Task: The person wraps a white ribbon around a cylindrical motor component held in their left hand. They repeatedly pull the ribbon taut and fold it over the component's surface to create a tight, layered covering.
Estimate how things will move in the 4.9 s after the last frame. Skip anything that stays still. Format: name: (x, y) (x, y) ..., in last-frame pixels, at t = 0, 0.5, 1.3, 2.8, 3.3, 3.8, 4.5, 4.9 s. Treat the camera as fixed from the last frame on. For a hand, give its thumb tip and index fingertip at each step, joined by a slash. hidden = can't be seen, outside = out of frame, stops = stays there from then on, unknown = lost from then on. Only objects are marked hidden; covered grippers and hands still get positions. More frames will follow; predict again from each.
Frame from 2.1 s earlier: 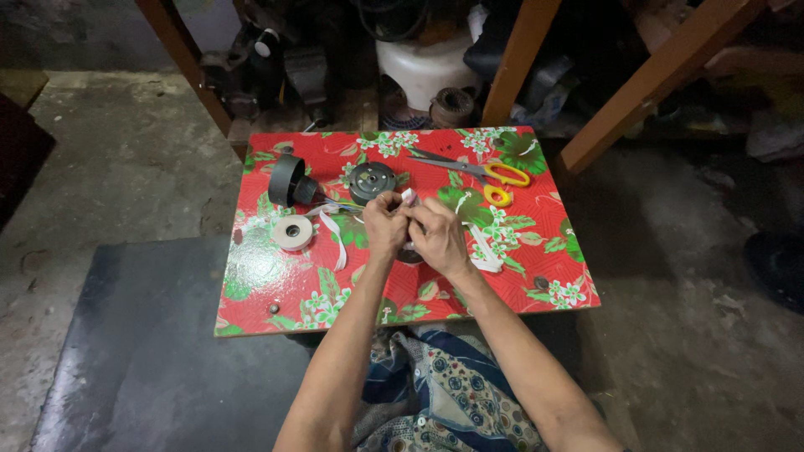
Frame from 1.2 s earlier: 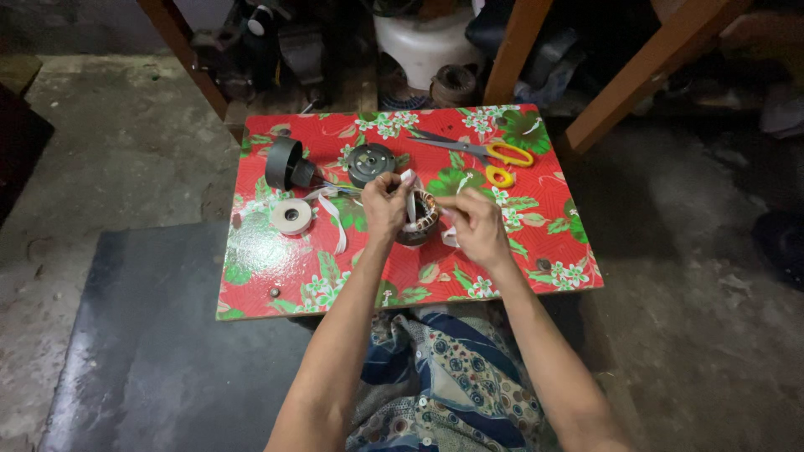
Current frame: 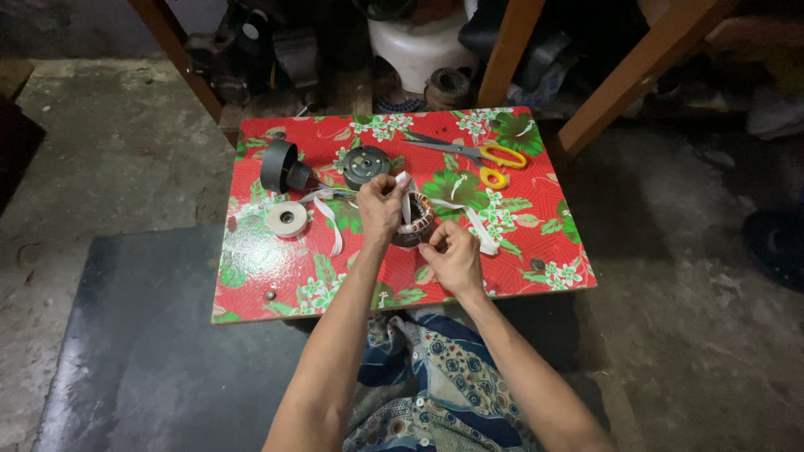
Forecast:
right hand: (422, 243)/(434, 246) (415, 241)/(426, 241) (418, 243)/(424, 235) (420, 242)/(424, 240) (422, 239)/(429, 238) (420, 237)/(428, 236) (421, 237)/(429, 234) (426, 232)/(430, 222)

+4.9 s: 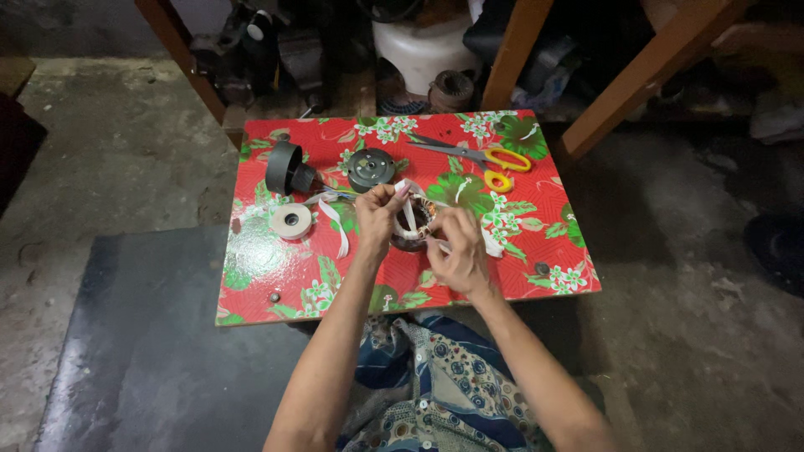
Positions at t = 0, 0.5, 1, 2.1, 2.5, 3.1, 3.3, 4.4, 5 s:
right hand: (431, 237)/(435, 228) (420, 223)/(421, 215) (417, 224)/(421, 215) (417, 211)/(420, 208) (420, 209)/(419, 205) (425, 210)/(422, 203) (426, 211)/(421, 203) (419, 208)/(414, 201) (417, 217)/(420, 210)

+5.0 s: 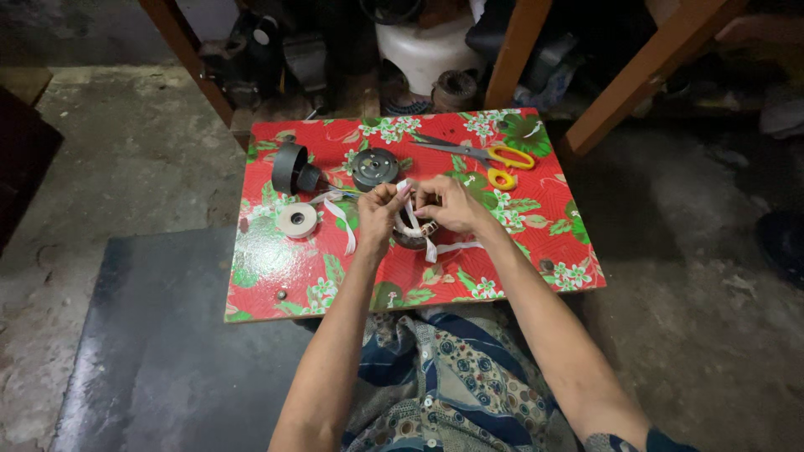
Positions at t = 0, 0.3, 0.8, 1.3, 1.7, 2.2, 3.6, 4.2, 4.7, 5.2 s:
right hand: (419, 215)/(423, 208) (419, 225)/(424, 213) (421, 218)/(422, 204) (418, 218)/(420, 207) (421, 213)/(425, 201) (421, 212)/(423, 205) (426, 242)/(428, 242) (429, 244)/(430, 243) (430, 245)/(434, 243) (426, 242)/(436, 244)

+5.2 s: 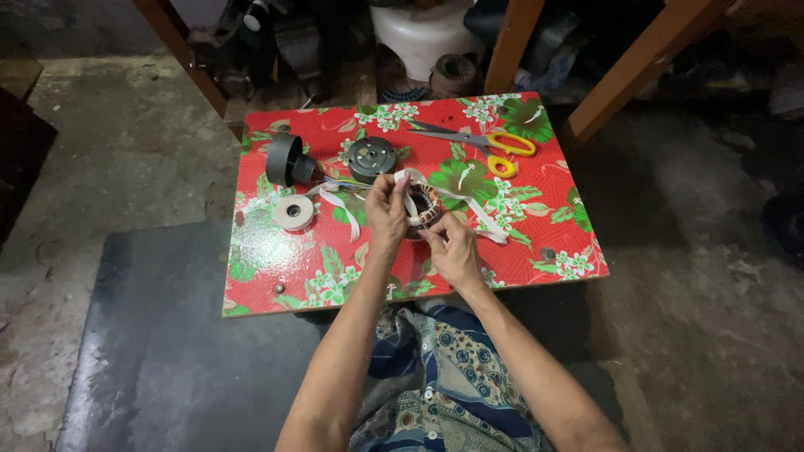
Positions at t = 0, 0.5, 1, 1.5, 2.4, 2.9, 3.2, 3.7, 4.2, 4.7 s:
right hand: (424, 230)/(435, 233) (425, 233)/(435, 234) (418, 233)/(431, 232) (426, 230)/(433, 231) (428, 229)/(435, 227) (436, 202)/(440, 199) (420, 206)/(417, 193) (423, 203)/(418, 197) (417, 211)/(414, 198) (421, 204)/(420, 192)

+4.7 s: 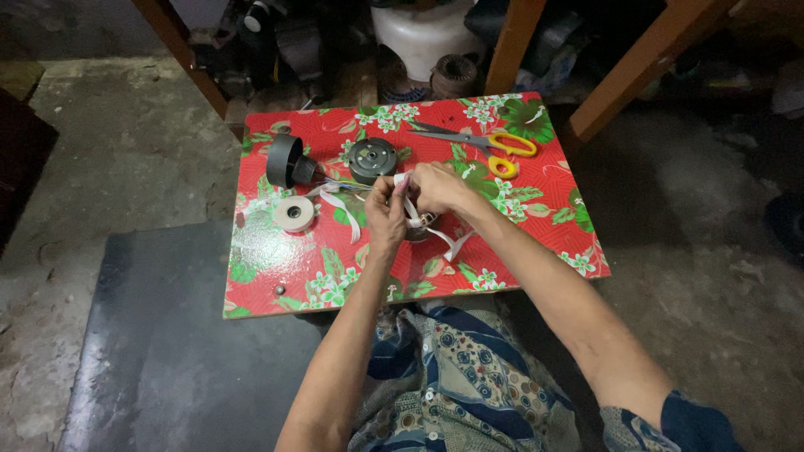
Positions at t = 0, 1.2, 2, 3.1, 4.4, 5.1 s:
thin wire needle: hidden hidden (458, 257) (445, 255) (452, 236) (435, 235)
left hand: (402, 181)/(407, 185) (404, 181)/(406, 185) (404, 181)/(407, 186) (404, 177)/(404, 185) (446, 225)/(452, 222) (423, 225)/(425, 225)
right hand: (422, 205)/(421, 193) (419, 206)/(407, 192) (460, 266)/(468, 258) (449, 255)/(456, 249) (463, 236)/(457, 241) (445, 238)/(443, 248)

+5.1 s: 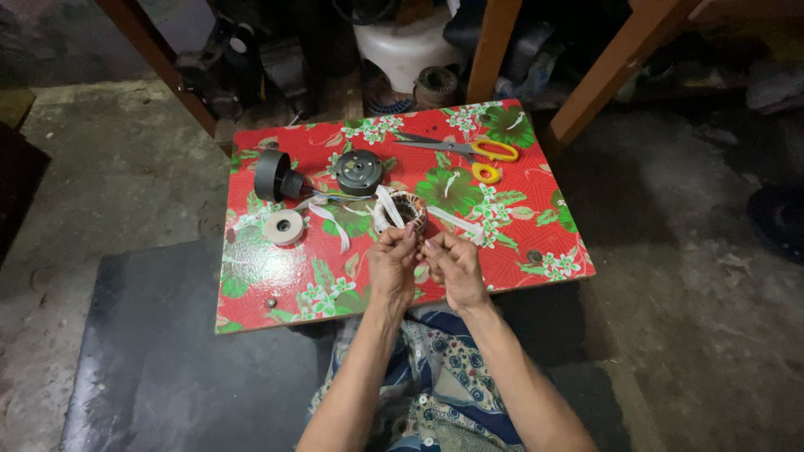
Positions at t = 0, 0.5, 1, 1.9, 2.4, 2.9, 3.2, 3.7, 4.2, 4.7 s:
thin wire needle: (421, 241) (418, 241) (425, 260) (447, 230) (446, 235) (445, 236) (447, 234) (436, 241) (431, 246) (430, 244)
left hand: (409, 232)/(410, 232) (402, 226)/(407, 234) (419, 262)/(420, 259) (380, 196)/(377, 204) (397, 189)/(395, 189) (395, 190)/(392, 191) (394, 180)/(391, 189) (392, 180)/(388, 190) stops
right hand: (430, 244)/(429, 254) (428, 246)/(431, 255) (428, 263)/(428, 270) (456, 240)/(459, 249) (448, 242)/(453, 248) (447, 243)/(452, 248) (450, 241)/(455, 250) (441, 244)/(446, 251) (434, 246)/(442, 256) (435, 246)/(441, 254)

